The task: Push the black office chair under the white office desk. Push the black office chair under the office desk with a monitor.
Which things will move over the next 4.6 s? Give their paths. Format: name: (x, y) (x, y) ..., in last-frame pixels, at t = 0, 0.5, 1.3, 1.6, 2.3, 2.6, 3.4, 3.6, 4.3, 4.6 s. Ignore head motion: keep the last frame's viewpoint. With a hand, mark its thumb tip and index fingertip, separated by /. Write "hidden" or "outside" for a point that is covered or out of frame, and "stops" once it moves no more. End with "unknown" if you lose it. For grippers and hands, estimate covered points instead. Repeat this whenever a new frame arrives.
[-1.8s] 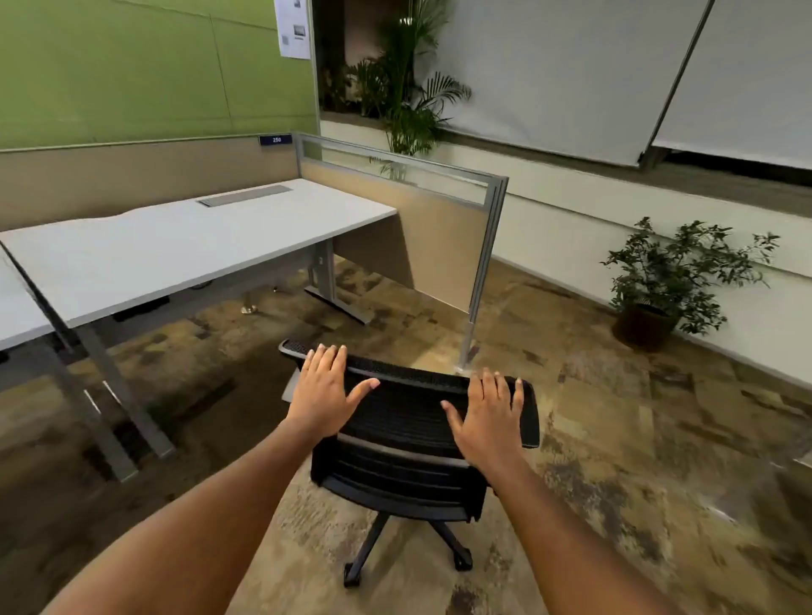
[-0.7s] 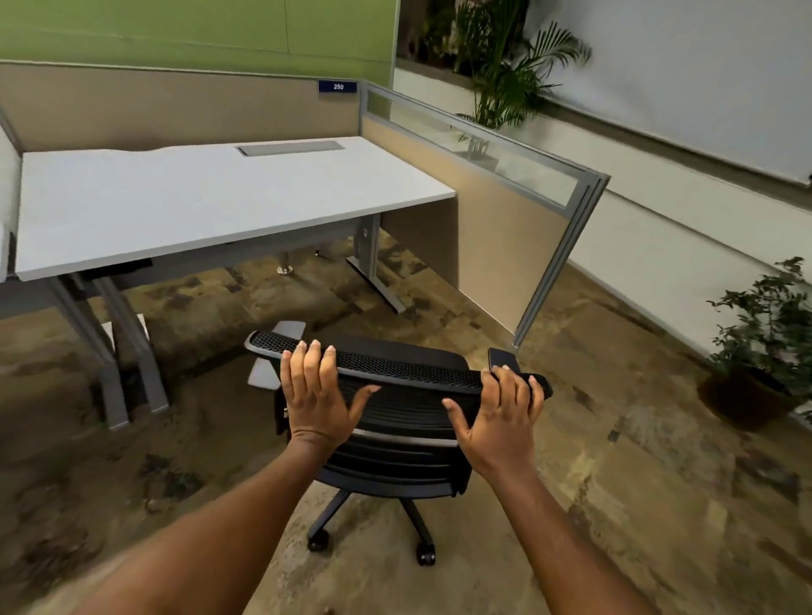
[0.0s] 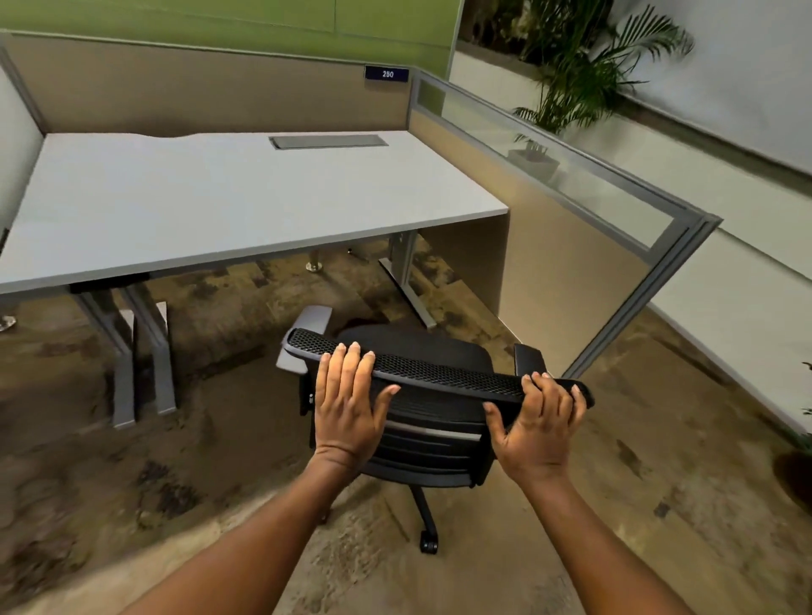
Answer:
black mesh-back office chair: (416, 425) (400, 382) (385, 338) (382, 326) (375, 309) (371, 308) (355, 306) stops
left hand: (390, 378)/(365, 352) (395, 317)/(366, 309) (374, 264)/(347, 257) (364, 245)/(337, 243) (343, 226)/(321, 206) (340, 226)/(325, 199) (297, 397)/(251, 402) (290, 483)/(232, 492) unknown
right hand: (493, 395)/(529, 382) (478, 337)/(504, 321) (439, 275)/(464, 262) (423, 257)/(448, 243) (401, 234)/(429, 219) (399, 241)/(429, 214) (345, 364)/(360, 336) (342, 424)/(353, 390) outside unknown

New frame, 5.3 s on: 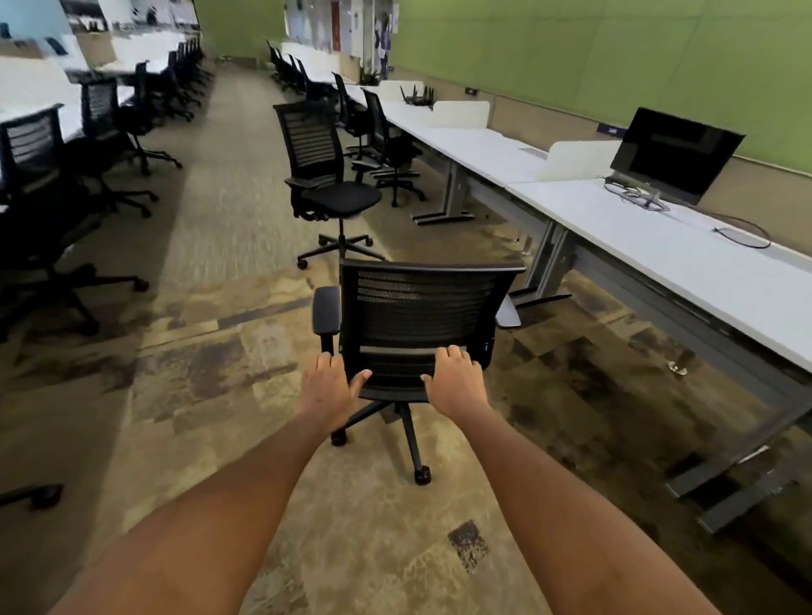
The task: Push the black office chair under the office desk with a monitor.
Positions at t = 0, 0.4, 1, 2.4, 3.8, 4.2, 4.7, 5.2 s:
black mesh-back office chair: (409, 345) (413, 340) (416, 331) (461, 317) (583, 323) (601, 321) stops
left hand: (366, 362)/(343, 362) (397, 294)/(374, 278) (418, 259)/(390, 259) (458, 244)/(443, 239) (607, 241)/(590, 235) (625, 241)/(605, 234) (618, 247)/(607, 223) (581, 264)/(564, 244)
right hand: (426, 366)/(440, 350) (457, 302)/(469, 276) (471, 263)/(470, 256) (509, 264)/(512, 254) (655, 270)/(654, 260) (672, 267)/(672, 257) (679, 269)/(693, 250) (619, 280)/(645, 260)

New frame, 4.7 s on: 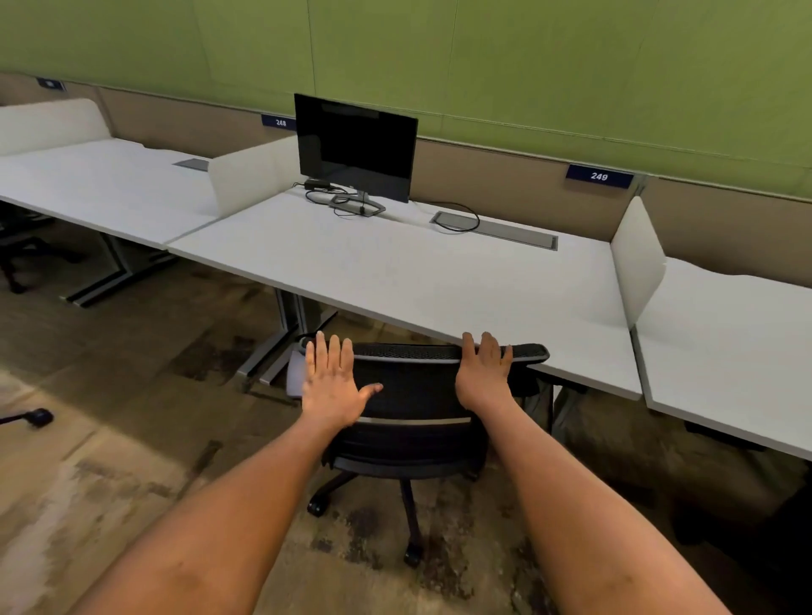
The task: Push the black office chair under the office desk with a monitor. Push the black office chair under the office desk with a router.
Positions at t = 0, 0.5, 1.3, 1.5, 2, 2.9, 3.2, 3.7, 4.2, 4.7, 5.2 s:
black mesh-back office chair: (406, 416) (334, 408) stops
left hand: (379, 378)/(342, 335) (342, 469)/(293, 433) outside outside outside outside outside outside outside outside outside
right hand: (472, 377)/(470, 334) (411, 446)/(428, 392) outside outside outside outside outside outside outside outside outside

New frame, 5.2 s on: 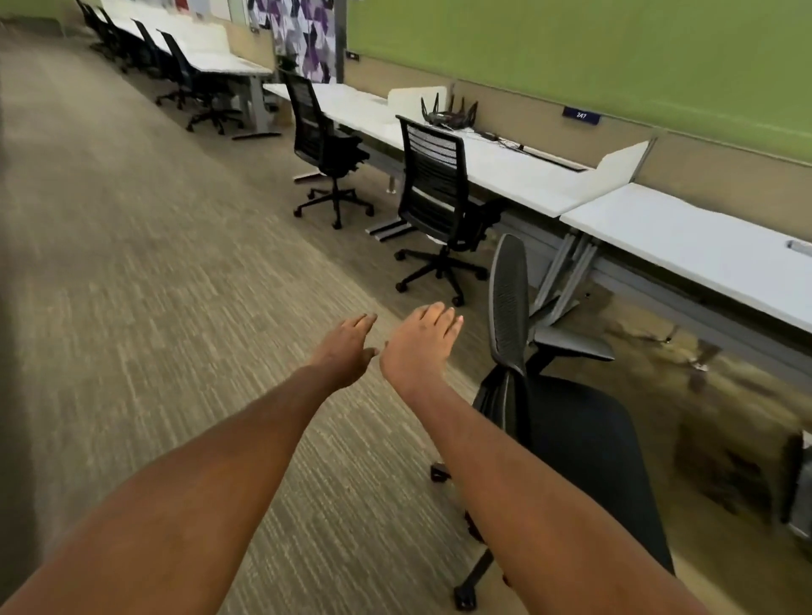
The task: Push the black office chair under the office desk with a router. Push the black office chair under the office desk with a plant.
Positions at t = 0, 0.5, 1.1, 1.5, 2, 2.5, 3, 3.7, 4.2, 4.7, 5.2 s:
black mesh-back office chair: (546, 418) (546, 418) (534, 437) (542, 444) (589, 438) (630, 445) (706, 441) (772, 436) (808, 436) (803, 428) (796, 414)
left hand: (375, 347)/(373, 309) (441, 310)/(450, 275) (477, 293)/(509, 256) (527, 308)/(548, 289) (590, 317)/(613, 305) (660, 331)/(682, 317) (753, 330)/(771, 322) outside outside outside outside
right hand: (391, 343)/(433, 301) (449, 301)/(491, 279) (508, 321)/(523, 327) (545, 330)/(546, 334) (642, 354)/(639, 357) (739, 376)/(734, 376) outside outside outside outside outside

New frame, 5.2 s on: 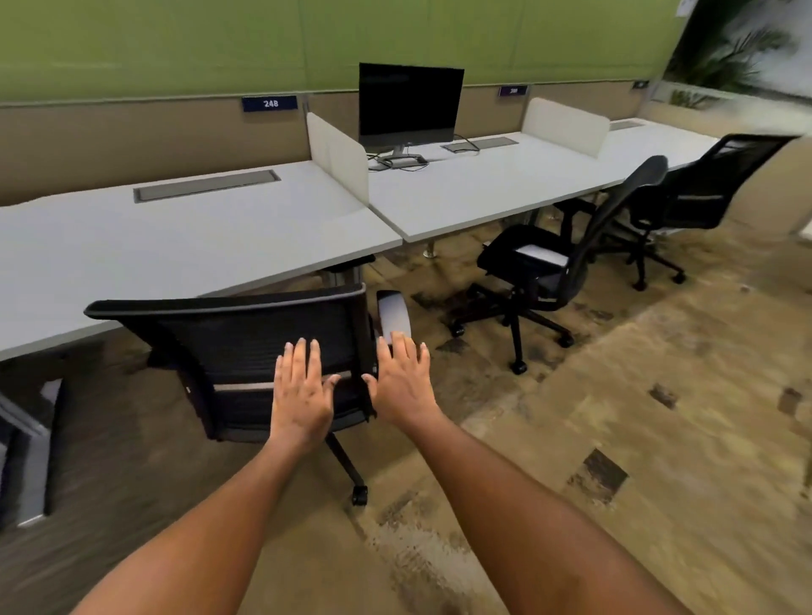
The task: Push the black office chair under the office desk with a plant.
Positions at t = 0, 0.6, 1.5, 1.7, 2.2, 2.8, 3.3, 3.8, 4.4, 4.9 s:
left hand: (332, 377)/(312, 347) (501, 477)/(473, 445) outside outside outside outside outside outside outside/(793, 150) (776, 130)/(760, 126)
right hand: (366, 374)/(382, 336) (536, 489)/(549, 456) outside outside outside outside outside outside outside (795, 139)/(801, 127)

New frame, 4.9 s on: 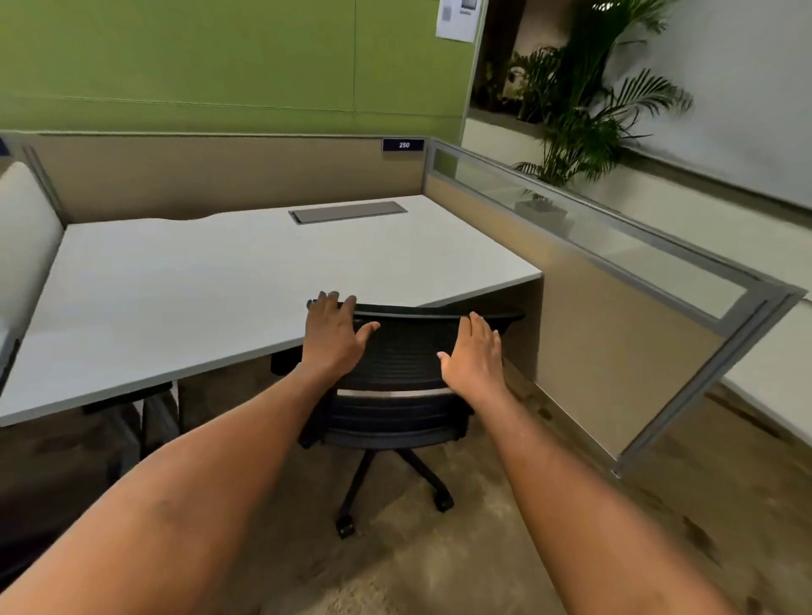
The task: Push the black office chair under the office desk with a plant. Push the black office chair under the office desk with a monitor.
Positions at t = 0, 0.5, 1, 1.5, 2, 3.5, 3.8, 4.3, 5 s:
black mesh-back office chair: (396, 387) (395, 387) (401, 392) (408, 397) (398, 390) (370, 365) stops
left hand: (376, 321)/(351, 299) (414, 321)/(380, 308) (442, 333)/(404, 324) (451, 340)/(416, 337) (440, 322)/(404, 326) (391, 293)/(360, 302) (393, 294)/(363, 302) (404, 336)/(359, 322) outside
right hand: (442, 348)/(468, 310) (464, 331)/(464, 310) (500, 327)/(481, 315) (511, 323)/(486, 308) (494, 310)/(469, 295) (447, 283)/(428, 278) (447, 285)/(429, 274) (431, 335)/(438, 297) (258, 556)/(269, 487)

